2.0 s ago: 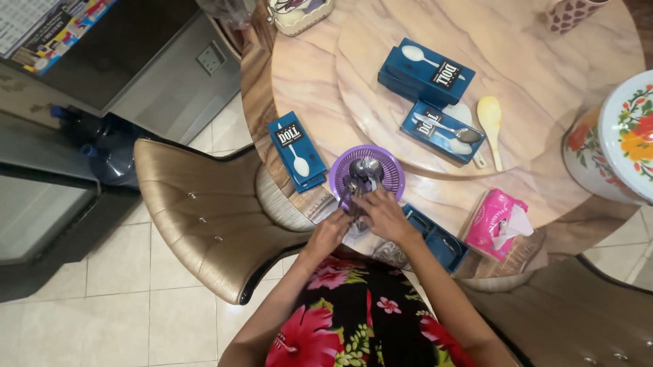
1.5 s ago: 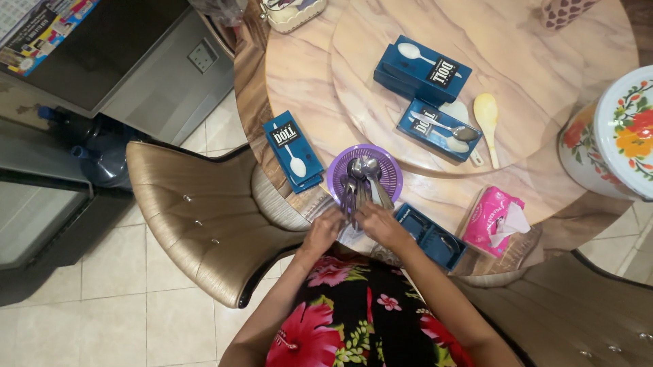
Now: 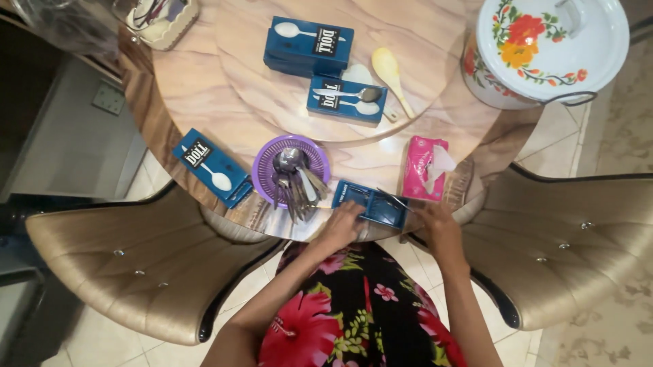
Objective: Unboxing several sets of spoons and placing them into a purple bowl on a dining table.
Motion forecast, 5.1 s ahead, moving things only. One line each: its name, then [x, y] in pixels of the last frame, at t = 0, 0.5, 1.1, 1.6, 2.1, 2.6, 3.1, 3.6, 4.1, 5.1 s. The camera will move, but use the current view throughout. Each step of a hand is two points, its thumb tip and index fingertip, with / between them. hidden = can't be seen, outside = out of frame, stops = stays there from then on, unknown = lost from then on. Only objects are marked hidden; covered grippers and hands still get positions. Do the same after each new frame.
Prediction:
metal spoon: [396, 201] [393, 203] [377, 201] [366, 196] hidden hidden hidden hidden hidden hidden
metal spoon: hidden hidden hidden hidden hidden hidden hidden [283, 196] [283, 199] [394, 212]
left hand: [365, 225]/[365, 211] [367, 225]/[368, 211] [364, 222]/[369, 206] [365, 221]/[368, 205] [343, 211]/[340, 197] [304, 213]/[296, 204] [295, 218]/[290, 206] [290, 214]/[285, 201] [279, 206]/[282, 198] [365, 221]/[359, 208]
right hand: [417, 222]/[412, 212] [412, 214]/[414, 218] [397, 211]/[396, 212] [384, 205]/[378, 201] [376, 205]/[379, 185] [376, 203]/[379, 185] [376, 203]/[376, 186] [377, 202]/[376, 186] [370, 206]/[371, 186] [422, 225]/[414, 214]

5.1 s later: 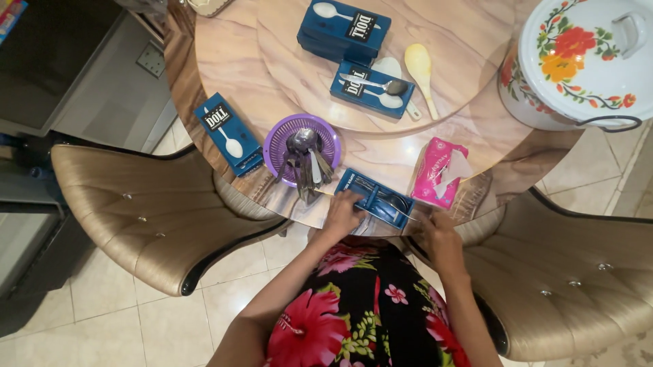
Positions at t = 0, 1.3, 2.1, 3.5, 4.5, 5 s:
metal spoon: [398, 210] [387, 200] [382, 204] hidden hidden hidden
metal spoon: hidden hidden hidden hidden [297, 165] [380, 194]
left hand: [367, 214]/[364, 200] [370, 220]/[369, 204] [369, 220]/[369, 203] [349, 207]/[351, 191] [291, 168]/[294, 166] [355, 181]/[363, 187]
right hand: [424, 228]/[418, 216] [412, 214]/[411, 212] [418, 223]/[418, 219] [389, 204]/[389, 202] [390, 205]/[386, 199] [395, 199]/[379, 193]

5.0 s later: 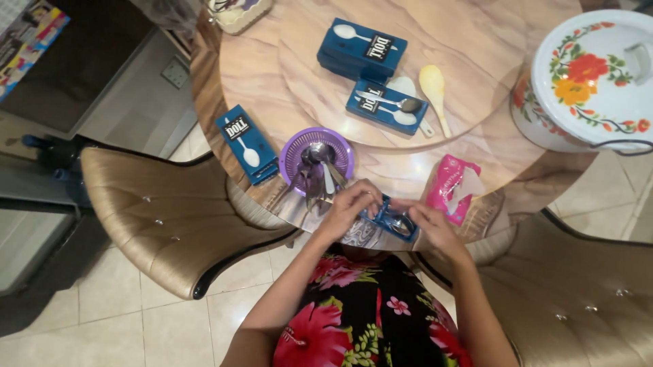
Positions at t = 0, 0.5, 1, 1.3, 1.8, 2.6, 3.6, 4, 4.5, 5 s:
open blue spoon box: [391, 217] [385, 212] [385, 214] [385, 214] [386, 214] [383, 209] [379, 208] [377, 210] [380, 211] [382, 213]
metal spoon: [393, 206] [424, 220] [406, 227] [402, 225] [397, 220] hidden hidden hidden hidden hidden
metal spoon: hidden hidden hidden hidden hidden hidden [294, 184] [297, 173] [403, 210] [431, 216]
left hand: [370, 192]/[377, 198] [387, 204]/[384, 188] [380, 232]/[377, 214] [381, 232]/[378, 213] [381, 232]/[379, 215] [381, 230]/[379, 215] [285, 182]/[284, 182] [284, 185]/[282, 180] [385, 205]/[387, 196] [400, 224]/[407, 203]
right hand: [407, 212]/[392, 205] [436, 235]/[436, 234] [424, 244]/[425, 241] [424, 245]/[425, 243] [420, 242]/[418, 236] [388, 220]/[381, 207] [396, 223]/[393, 218] [403, 207]/[401, 201] [422, 232]/[416, 227] [443, 237]/[442, 230]

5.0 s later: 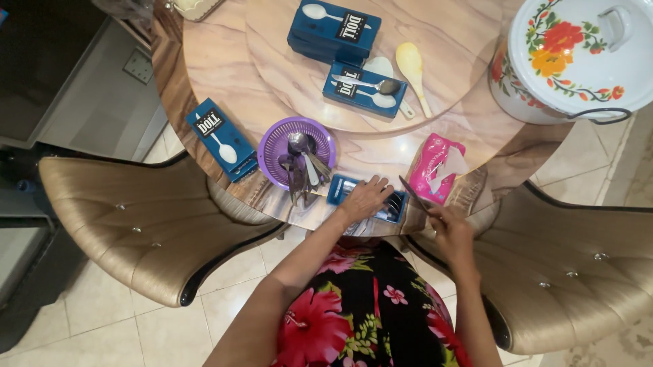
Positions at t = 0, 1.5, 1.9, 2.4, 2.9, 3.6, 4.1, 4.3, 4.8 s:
open blue spoon box: [367, 199] [364, 200] [364, 201] [360, 199] stops
metal spoon: [416, 199] [366, 204] hidden hidden hidden hidden hidden hidden hidden
metal spoon: hidden hidden hidden hidden [287, 176] [339, 181] [379, 200] [389, 207] [371, 206]
left hand: [387, 208]/[392, 188] [357, 217]/[361, 210] [357, 219]/[360, 210] [332, 203]/[333, 198] [289, 192]/[284, 186] [312, 201]/[318, 191] [353, 194]/[360, 192] [343, 207]/[345, 203] [348, 219]/[352, 210]
right hand: [429, 218]/[428, 212] [371, 215]/[370, 213] [379, 209]/[382, 209] [374, 205]/[378, 205] [372, 201]/[376, 201] [378, 195]/[381, 176] [414, 208]/[408, 201] [424, 211]/[416, 206] [401, 211]/[394, 207]

